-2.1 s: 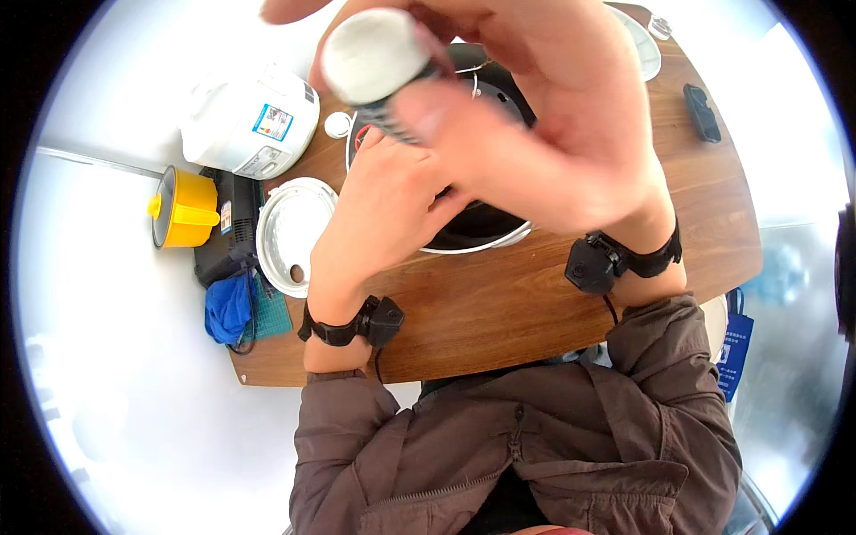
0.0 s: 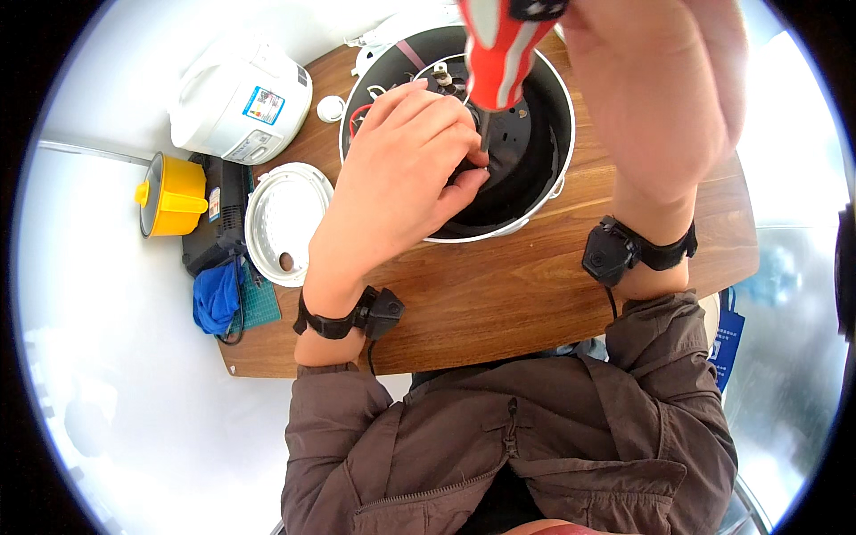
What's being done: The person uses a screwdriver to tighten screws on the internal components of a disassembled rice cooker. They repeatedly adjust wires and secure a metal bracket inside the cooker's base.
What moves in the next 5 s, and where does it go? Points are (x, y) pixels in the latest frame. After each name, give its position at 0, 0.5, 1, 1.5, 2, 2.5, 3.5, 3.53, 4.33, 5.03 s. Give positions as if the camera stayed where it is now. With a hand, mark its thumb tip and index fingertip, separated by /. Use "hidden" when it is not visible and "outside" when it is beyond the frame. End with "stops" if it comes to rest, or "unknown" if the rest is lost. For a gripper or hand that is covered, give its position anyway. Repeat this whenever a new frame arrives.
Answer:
stars-and-stripes screwdriver: hidden hidden hidden (579, 10) (572, 14) (567, 4) outside outside outside outside
left hand: (469, 172)/(465, 159) (466, 169)/(468, 157) (473, 165)/(474, 156) (480, 168)/(476, 158) (477, 151)/(471, 141) (300, 140)/(295, 132) (337, 160)/(341, 143) (334, 147)/(336, 129) (365, 91)/(383, 63) (357, 82)/(390, 62)

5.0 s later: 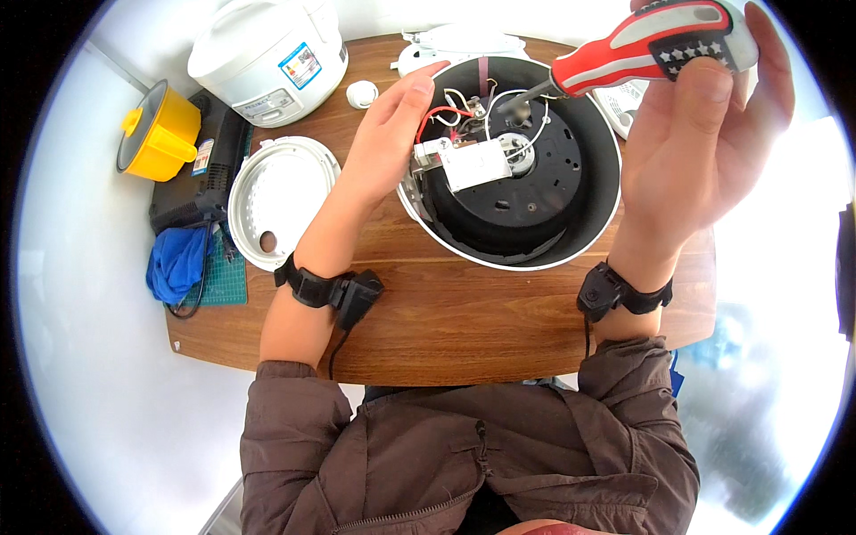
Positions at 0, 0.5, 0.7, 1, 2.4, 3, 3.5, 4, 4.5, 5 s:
stars-and-stripes screwdriver: (629, 56) (573, 53) (568, 49) (522, 23) (478, 3) (471, 0) outside (471, 6) stops
left hand: (428, 79)/(455, 72) (427, 76)/(456, 72) (427, 76)/(457, 72) (429, 76)/(460, 73) (441, 95)/(466, 68) (442, 93)/(464, 66) (441, 94)/(463, 66) (441, 93)/(465, 65) (441, 96)/(463, 69) (443, 89)/(459, 64)

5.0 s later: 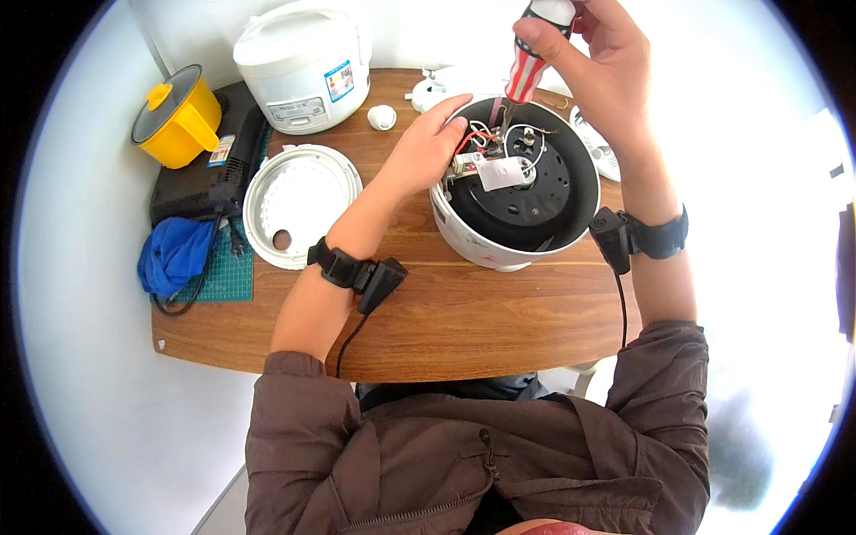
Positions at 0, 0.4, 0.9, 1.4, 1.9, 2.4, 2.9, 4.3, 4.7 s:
stars-and-stripes screwdriver: (530, 64) (533, 60) (539, 67) (565, 74) (651, 86) (638, 96) (639, 96) (620, 91) (627, 94)
small metal screw: hidden hidden hidden hidden hidden (499, 125) (497, 119) (384, 180) (384, 180)
left hand: (462, 119)/(473, 101) (486, 115)/(495, 101) (482, 132)/(490, 132) (488, 137)/(489, 131) (488, 136)/(489, 132) (476, 124)/(481, 122) (475, 120)/(471, 114) (376, 170)/(376, 165) (479, 121)/(483, 112)
right hand: (544, 15)/outside (549, 14)/outside (541, 35)/outside (569, 61)/outside (689, 91)/(712, 66) (684, 100)/(693, 84) (684, 97)/(697, 82) (668, 89)/(679, 73) (673, 93)/(680, 74)

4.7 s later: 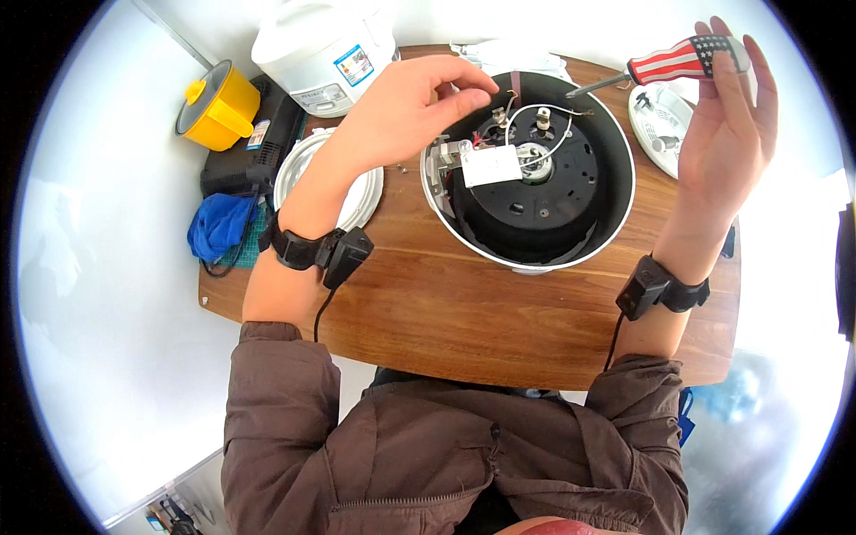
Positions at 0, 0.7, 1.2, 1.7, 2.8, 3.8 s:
stars-and-stripes screwdriver: (671, 63) (643, 70) (638, 72) (629, 73) (611, 70) (629, 80)
left hand: (480, 102)/(489, 91) (546, 124)/(548, 102) (541, 129)/(536, 115) (546, 129)/(556, 114) (562, 137)/(575, 124) (567, 140)/(575, 122)
right hand: (728, 61)/(738, 38) (673, 46)/(692, 3) (667, 42)/outside (647, 44)/outside (588, 38)/outside (628, 63)/outside

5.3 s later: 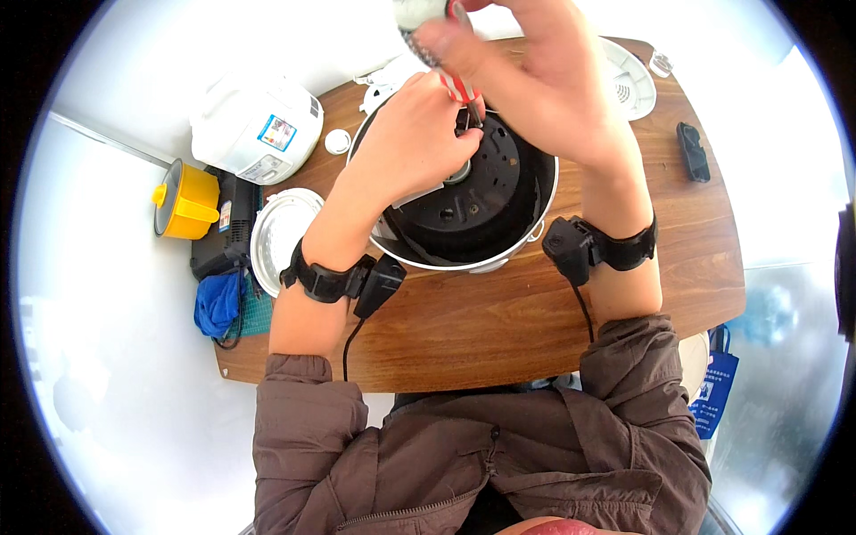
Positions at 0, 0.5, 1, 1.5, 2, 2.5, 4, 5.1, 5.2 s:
stars-and-stripes screwdriver: (447, 56) (458, 49) (463, 50) (468, 59) (468, 60) (467, 68) (461, 61) (459, 69) (456, 62)
right hand: (412, 53)/outside (431, 46)/outside (418, 30)/outside (432, 23)/outside (447, 4)/outside outside (446, 22)/outside (446, 7)/outside outside

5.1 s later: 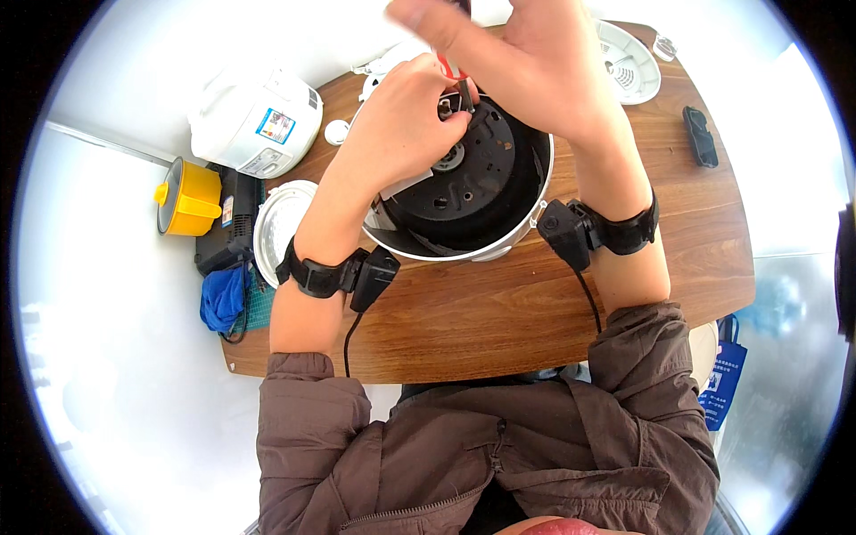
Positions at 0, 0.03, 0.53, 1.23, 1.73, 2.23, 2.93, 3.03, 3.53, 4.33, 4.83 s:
stars-and-stripes screwdriver: (448, 48) (444, 41) (436, 48) (530, 7) outside outside (551, 9) (548, 9) (540, 11) outside outside
left hand: (462, 111)/(461, 102) (461, 111)/(461, 102) (463, 109)/(455, 100) (469, 113)/(458, 103) (473, 106)/(461, 101) (470, 107)/(457, 100) (471, 103)/(459, 97) (469, 103)/(458, 96) (467, 95)/(456, 88) (349, 173)/(347, 170) (358, 186)/(356, 186)

